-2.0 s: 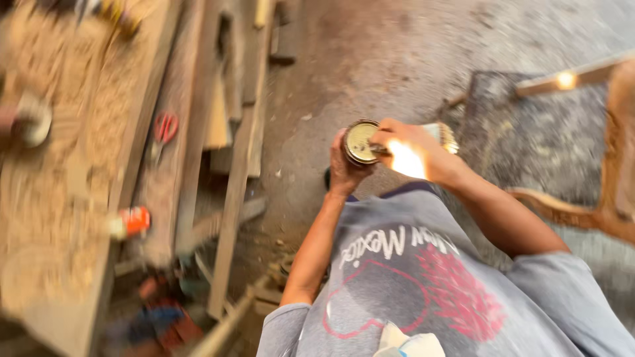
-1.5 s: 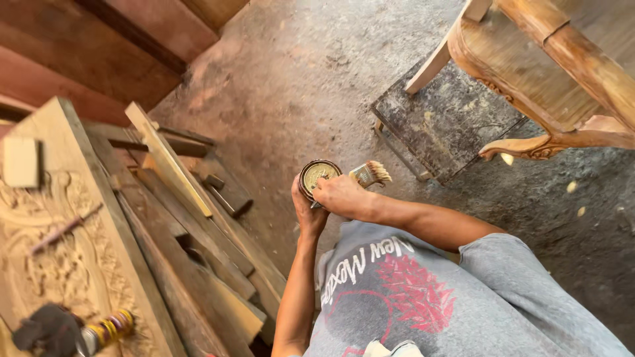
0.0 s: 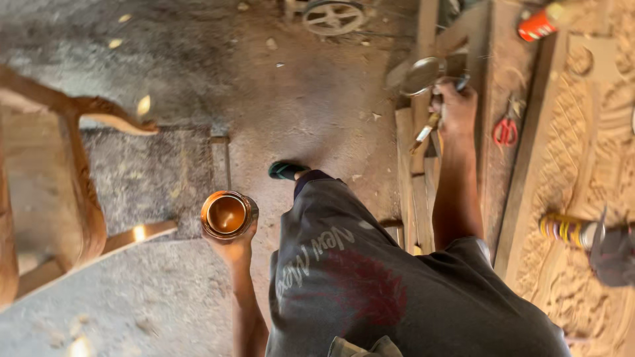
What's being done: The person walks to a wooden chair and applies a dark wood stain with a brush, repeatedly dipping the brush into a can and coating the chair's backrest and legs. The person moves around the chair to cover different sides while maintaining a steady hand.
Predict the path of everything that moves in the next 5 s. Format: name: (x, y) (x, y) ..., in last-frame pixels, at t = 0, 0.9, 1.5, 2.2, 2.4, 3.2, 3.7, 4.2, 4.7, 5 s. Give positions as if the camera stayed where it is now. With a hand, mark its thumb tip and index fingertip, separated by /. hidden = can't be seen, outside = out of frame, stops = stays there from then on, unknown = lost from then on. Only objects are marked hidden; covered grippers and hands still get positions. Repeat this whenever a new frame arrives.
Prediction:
can of wood stain: (228, 215) (224, 205) (185, 246) (183, 342) (171, 354) outside outside outside outside outside
round metal can lid: (422, 76) (554, 181) hidden hidden hidden hidden hidden hidden hidden hidden
yellow-handled paintbrush: (435, 119) (494, 193) (249, 73) (110, 306) (103, 352) outside outside outside outside outside
left hand: (254, 218)/(203, 217) (250, 215)/(212, 206) (213, 237)/(164, 256) (209, 323)/outside (199, 334)/outside outside outside outside outside outside
right hand: (438, 80)/(438, 80) (563, 177)/(548, 184) (252, 85)/(252, 77) (114, 300)/(104, 295) (113, 350)/(98, 341) outside outside outside outside outside

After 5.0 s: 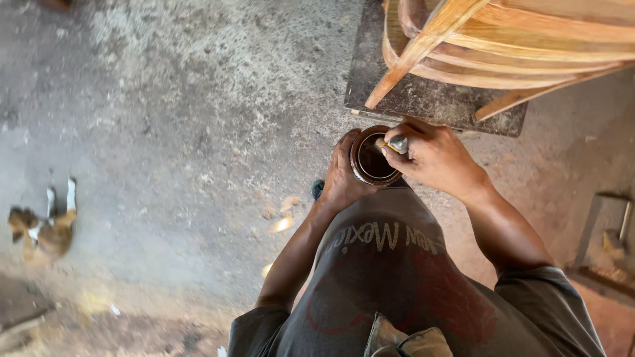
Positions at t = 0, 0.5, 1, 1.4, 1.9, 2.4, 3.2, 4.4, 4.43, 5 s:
can of wood stain: (377, 156) (375, 163) (392, 154) (393, 141) (389, 137) (386, 141) (376, 143) (375, 139) (374, 139) (382, 145)
yellow-handled paintbrush: (390, 145) (436, 171) (465, 173) (475, 156) outside outside outside outside outside outside
left hand: (386, 185)/(353, 132) (377, 192)/(359, 135) (397, 184)/(381, 127) (400, 173)/(373, 110) (399, 168)/(374, 110) (396, 173)/(370, 114) (387, 174)/(361, 116) (385, 170)/(358, 116) (385, 171)/(358, 116) (394, 177)/(372, 121)
right hand: (387, 152)/(396, 143) (444, 168)/(447, 165) (470, 173)/(477, 169) (486, 158)/(489, 149) (628, 110)/outside outside outside outside outside outside

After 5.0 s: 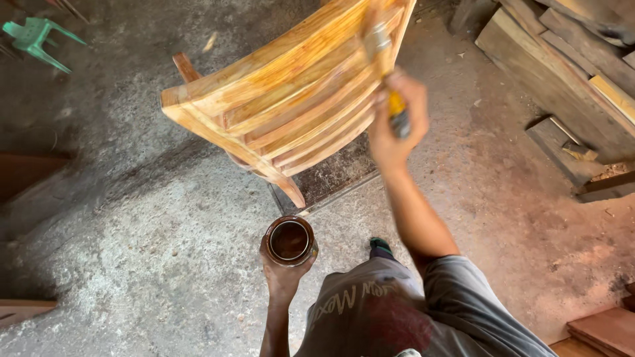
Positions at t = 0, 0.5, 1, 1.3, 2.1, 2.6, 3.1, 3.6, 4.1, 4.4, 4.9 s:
can of wood stain: (290, 241) (286, 244) (283, 256) (284, 259) (281, 262) (286, 260) (283, 264) (276, 265) (286, 257) (283, 263) (278, 272)
yellow-handled paintbrush: (385, 69) (291, 132) (251, 144) (233, 150) (265, 152) (266, 147) (330, 111) (450, 42) (424, 56) (412, 48) (309, 103)
left hand: (315, 255)/(271, 232) (310, 256)/(266, 235) (309, 272)/(259, 252) (309, 275)/(261, 254) (307, 277)/(256, 257) (309, 276)/(265, 253) (310, 276)/(259, 258) (303, 275)/(258, 257) (311, 273)/(262, 250) (310, 278)/(257, 258) (304, 285)/(252, 271)
right hand: (383, 89)/(389, 77) (293, 145)/(297, 137) (254, 163)/(252, 153) (250, 156)/(245, 147) (265, 170)/(265, 162) (272, 157)/(275, 156) (343, 124)/(343, 120) (451, 42)/(454, 33) (445, 61)/(437, 56) (436, 49)/(422, 44) (328, 107)/(318, 99)

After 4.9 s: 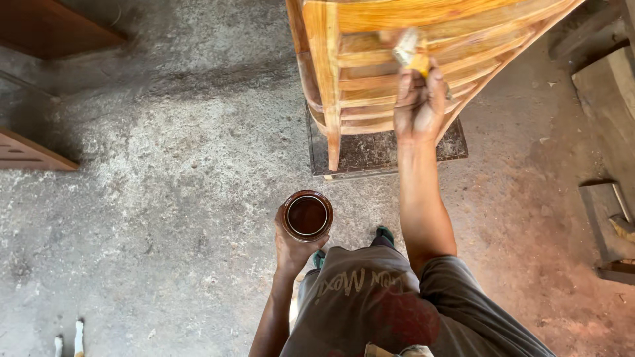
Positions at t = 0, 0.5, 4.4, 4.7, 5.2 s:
can of wood stain: (307, 215) (303, 216) (329, 212) stops
yellow-handled paintbrush: (418, 60) (452, 62) (566, 48) (528, 58) (559, 44)
left hand: (326, 237)/(284, 205) (322, 237)/(282, 207) (344, 236)/(310, 196) (345, 237)/(318, 196) (342, 237)/(309, 196)
right hand: (436, 71)/(427, 59) (479, 69)/(470, 58) (606, 43)/(584, 41) (575, 40)/(562, 35) (561, 45)/(557, 36)

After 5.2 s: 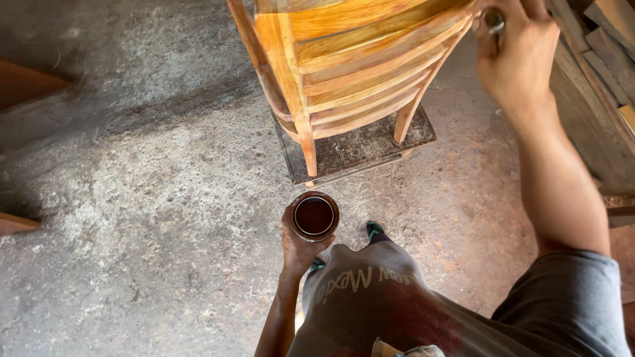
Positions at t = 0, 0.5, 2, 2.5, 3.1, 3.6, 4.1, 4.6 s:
can of wood stain: (314, 216) (320, 209) (309, 210) (301, 207) (298, 218) (293, 218) (275, 221) (249, 199)
yellow-handled paintbrush: (491, 20) (371, 157) (361, 182) (354, 185) (356, 93) (342, 96) (333, 117) (358, 127)
left hand: (332, 238)/(292, 205) (338, 229)/(294, 196) (329, 228)/(282, 199) (326, 224)/(273, 199) (324, 237)/(269, 213) (318, 234)/(264, 215) (294, 241)/(251, 210) (264, 221)/(230, 186)
right hand: (493, 20)/(488, 13) (368, 157)/(374, 146) (362, 178)/(361, 174) (362, 183)/(359, 172) (352, 99)/(355, 94) (340, 109)/(344, 107) (332, 132)/(333, 131) (355, 156)/(373, 144)

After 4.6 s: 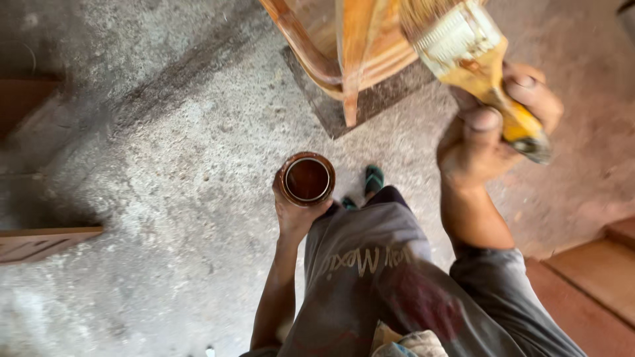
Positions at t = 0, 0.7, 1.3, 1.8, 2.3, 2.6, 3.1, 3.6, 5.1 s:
can of wood stain: (307, 178) (275, 169) (275, 159) (275, 153) (269, 149) (272, 154) (275, 158) (279, 155) hidden
yellow-handled paintbrush: (476, 71) (360, 114) (346, 117) (354, 130) (339, 132) (349, 137) (358, 139) (348, 139) hidden
left hand: (330, 198)/(281, 170) (288, 196)/(266, 151) (286, 185)/(266, 136) (285, 177)/(267, 132) (280, 174)/(254, 129) (280, 182)/(257, 135) (283, 187)/(264, 140) (287, 185)/(269, 140) unknown
right hand: (478, 116)/(506, 92) (364, 145)/(370, 133) (350, 137)/(353, 130) (352, 140)/(354, 136) (333, 148)/(341, 143) (349, 145)/(350, 142) (361, 139)/(361, 136) (355, 139)/(356, 136) unknown

